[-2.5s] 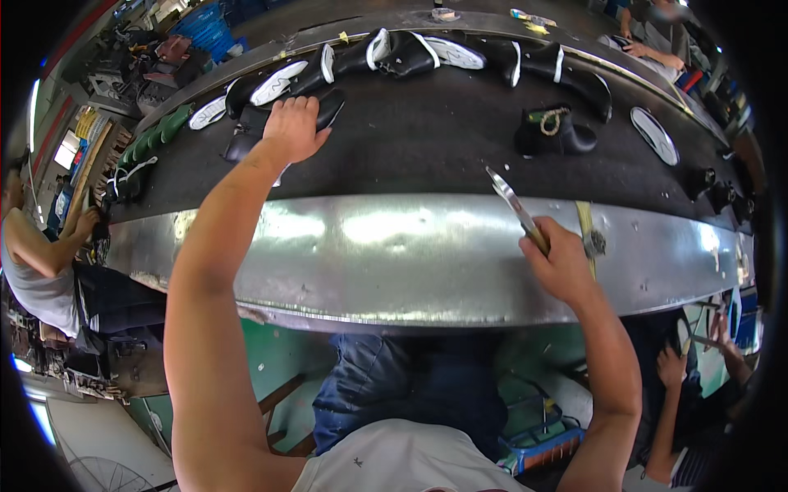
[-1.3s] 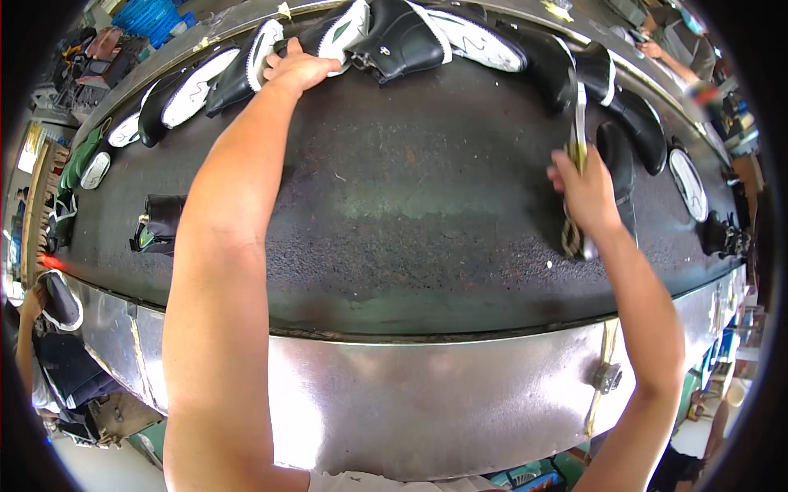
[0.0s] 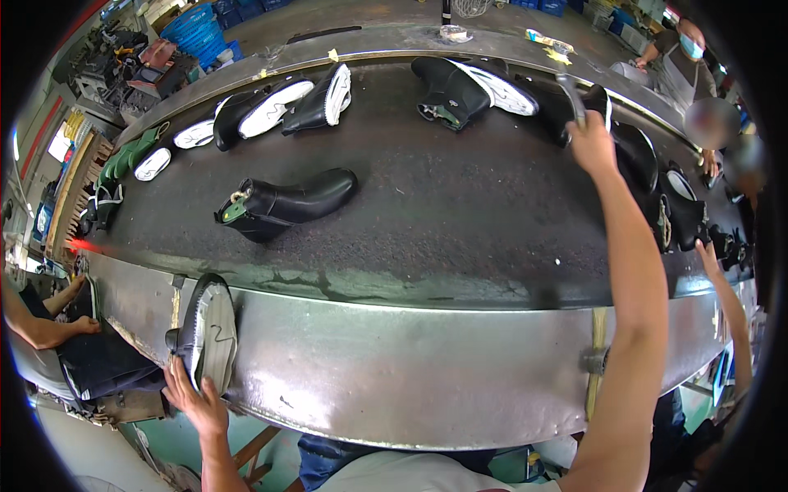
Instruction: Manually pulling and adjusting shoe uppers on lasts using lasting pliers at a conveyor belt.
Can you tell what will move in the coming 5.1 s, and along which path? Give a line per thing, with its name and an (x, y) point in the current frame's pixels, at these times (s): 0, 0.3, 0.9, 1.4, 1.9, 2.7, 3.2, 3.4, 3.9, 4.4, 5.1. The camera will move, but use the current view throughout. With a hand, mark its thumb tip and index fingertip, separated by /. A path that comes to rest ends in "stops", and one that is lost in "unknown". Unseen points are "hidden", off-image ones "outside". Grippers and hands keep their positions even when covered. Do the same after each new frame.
metal lasting pliers: (574, 101) (533, 87) (545, 157) outside outside (419, 480) (420, 481) (427, 488) (435, 486) (472, 482) outside
black ankle boot on last: (500, 89) (509, 88) (494, 158) outside outside (387, 483) (395, 478) (396, 474) (401, 465) (394, 465) (372, 464)
left hand: (202, 377)/(176, 362) (206, 381)/(176, 352) outside outside outside/(389, 472) (391, 466)/(398, 445) (402, 462)/(405, 433) (403, 454)/(407, 431) (387, 464)/(385, 437) (392, 477)/(392, 437) (357, 478)/(366, 461)
right hand: (572, 123)/(583, 119) (534, 105)/(550, 95) (529, 190)/(538, 190) outside/(510, 489) outside outside outside/(428, 491) outside outside outside outside

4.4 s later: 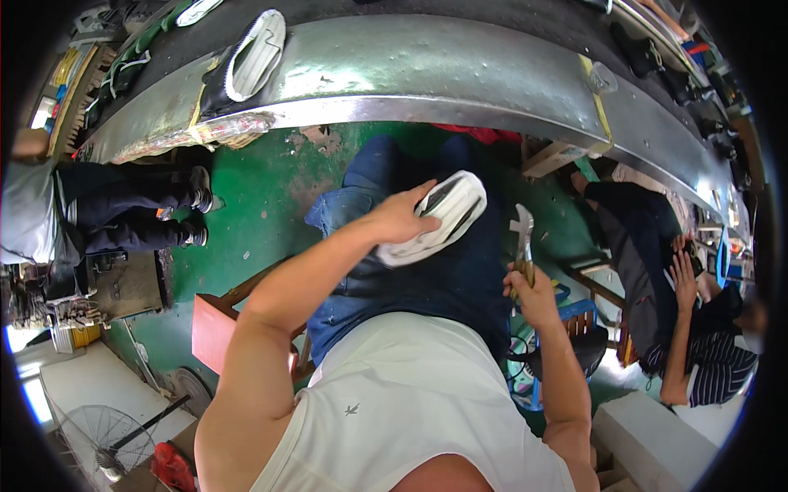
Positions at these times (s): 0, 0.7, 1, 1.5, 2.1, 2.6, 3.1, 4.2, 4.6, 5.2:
metal lasting pliers: (524, 244) (473, 270) (471, 259) (462, 242) (493, 289) (492, 283) (490, 265) (477, 275) (480, 254) (483, 288)
black ankle boot on last: (435, 221) (409, 235) (412, 235) (417, 240) (429, 251) (425, 252) (425, 248) (440, 228) (446, 221) (426, 252)
left hand: (436, 228)/(430, 181) (389, 257)/(405, 208) (390, 257)/(408, 208) (419, 212)/(418, 207) (450, 220)/(436, 221) (451, 215)/(432, 217) (442, 212)/(435, 221) (448, 266)/(447, 262) (459, 266)/(460, 264) (446, 185)/(440, 182)
right hand: (512, 273)/(508, 269) (488, 308)/(481, 300) (499, 285)/(502, 252) (500, 258)/(497, 242) (531, 327)/(531, 305) (522, 322)/(527, 305) (525, 295)/(524, 265) (498, 302)/(496, 282) (512, 280)/(508, 262) (495, 324)/(496, 310)

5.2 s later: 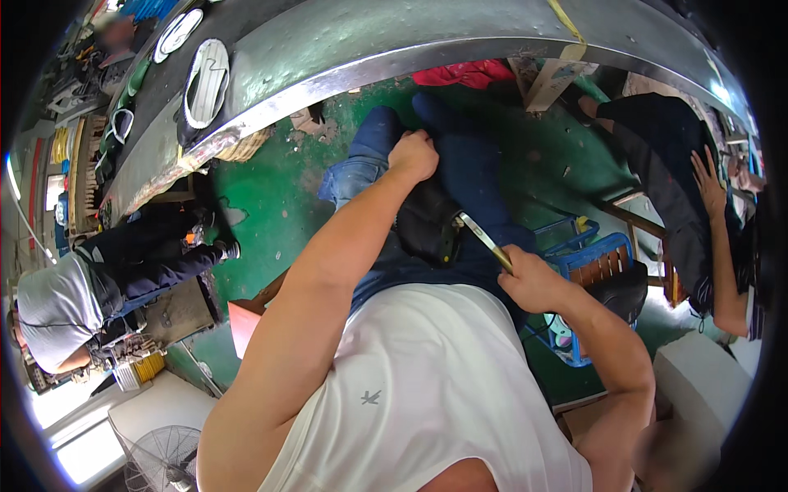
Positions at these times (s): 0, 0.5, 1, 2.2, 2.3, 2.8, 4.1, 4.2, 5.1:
metal lasting pliers: (483, 239) (545, 245) (530, 195) (474, 232) (478, 232) (458, 216) (468, 181) (465, 164) (460, 206)
black ankle boot on last: (426, 212) (425, 207) (386, 219) (438, 206) (441, 204) (453, 203) (432, 189) (432, 189) (438, 199)
left hand: (428, 140)/(424, 138) (421, 141)/(417, 135) (355, 249)/(357, 190) (421, 213)/(418, 181) (425, 230)/(416, 184) (443, 239)/(414, 197) (426, 202)/(423, 170) (425, 201)/(423, 169) (431, 229)/(406, 190)
right hand: (502, 276)/(504, 260) (544, 292)/(538, 276) (517, 231)/(513, 218) (492, 261)/(491, 233) (496, 263)/(496, 233) (493, 233)/(485, 206) (486, 211)/(494, 210) (476, 187)/(486, 185) (471, 223)/(484, 225)

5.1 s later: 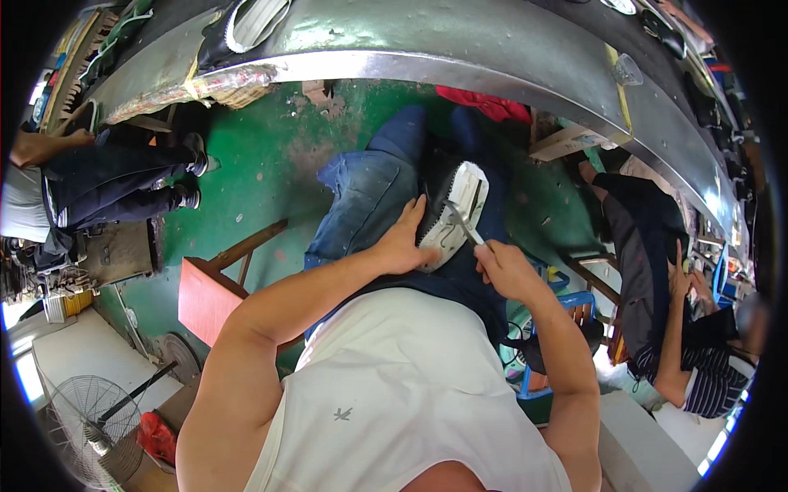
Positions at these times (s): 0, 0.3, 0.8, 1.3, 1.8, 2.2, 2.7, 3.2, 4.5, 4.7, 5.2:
metal lasting pliers: (469, 229) (511, 233) (508, 247) (489, 238) (470, 216) (476, 203) (474, 201) (472, 205) (481, 180) (475, 200) (481, 206)
black ankle boot on last: (452, 215) (457, 180) (461, 207) (467, 213) (450, 203) (452, 199) (449, 198) (453, 200) stops
left hand: (438, 243)/(420, 196) (422, 218)/(437, 168) (457, 222)/(455, 178) (448, 228)/(448, 223) (432, 190)/(440, 185) (445, 197)/(434, 169) (442, 190)/(436, 163) (446, 197)/(439, 163) (452, 208)/(432, 172) (455, 209)/(434, 173) (440, 241)/(430, 184)
right hand: (477, 248)/(485, 252) (507, 256)/(495, 259) (501, 286)/(500, 276) (502, 272)/(505, 245) (483, 245)/(487, 237) (494, 215)/(499, 200) (484, 228)/(485, 220) (471, 235)/(469, 231) (489, 198)/(491, 215) (481, 221)/(492, 223) (483, 234)/(491, 232)

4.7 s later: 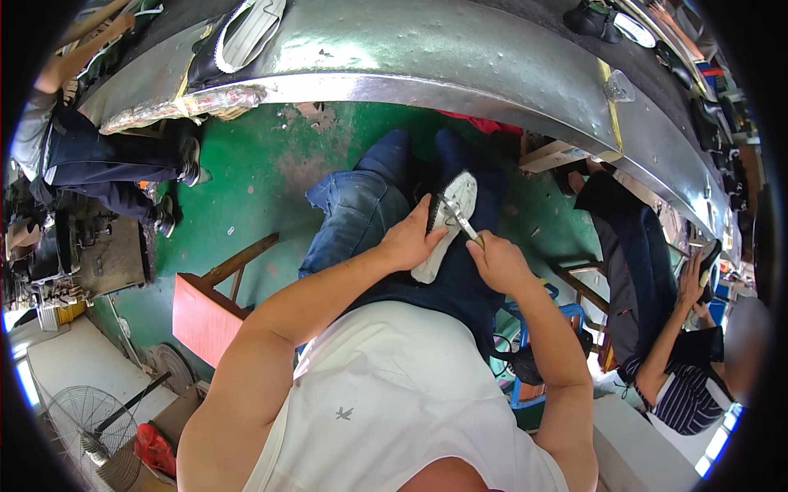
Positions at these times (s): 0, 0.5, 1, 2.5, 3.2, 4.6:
metal lasting pliers: (464, 224) (470, 231) (493, 249) (488, 236) (490, 243) (390, 214)
black ankle boot on last: (241, 39) (241, 39) (241, 39) (243, 31) (182, 125) (346, 224)
black ankle boot on last: (443, 225) (443, 227) (432, 206) outside stops
left hand: (444, 233)/(423, 196) (429, 264)/(419, 207) (439, 180)/(442, 184) (262, 60)/(201, 60) (211, 139)/(148, 102) (342, 183)/(339, 153)
right hand: (470, 245)/(480, 245) (472, 258)/(480, 255) (495, 266)/(481, 272) (497, 244)/(479, 259) (499, 250)/(480, 261) (394, 256)/(389, 251)

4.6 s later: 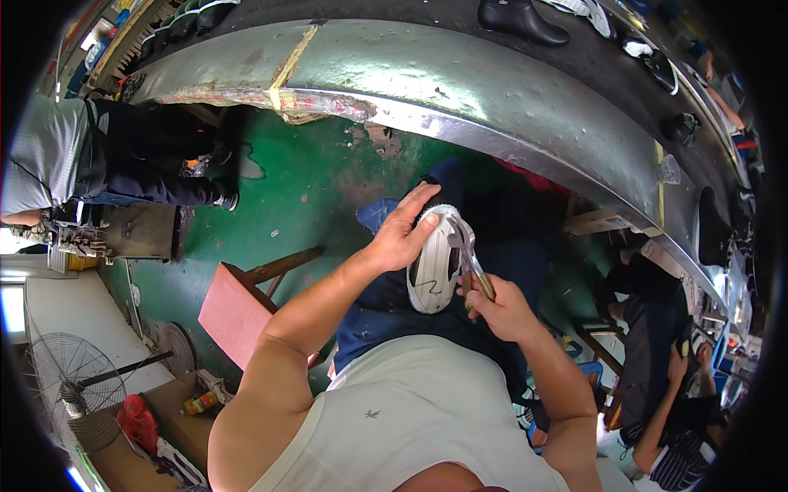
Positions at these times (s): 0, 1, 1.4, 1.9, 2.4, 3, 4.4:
metal lasting pliers: (470, 255) (482, 249) (473, 247) (514, 284) (521, 228) (552, 238) (470, 313)
black ankle boot on last: (435, 256) (442, 257) (442, 250) (458, 273) (478, 286) (492, 280) (506, 274)
left hand: (434, 217)/(434, 188) (446, 221)/(448, 195) (444, 212)/(448, 185) (444, 283)/(466, 245) (477, 329)/(474, 261) (478, 289)/(475, 253) (488, 321)/(476, 260)
right hand: (468, 293)/(462, 288) (488, 280)/(479, 280) (465, 264)/(466, 257) (501, 309)/(496, 293) (503, 257)/(490, 243) (546, 255)/(521, 252) (488, 335)/(482, 319)

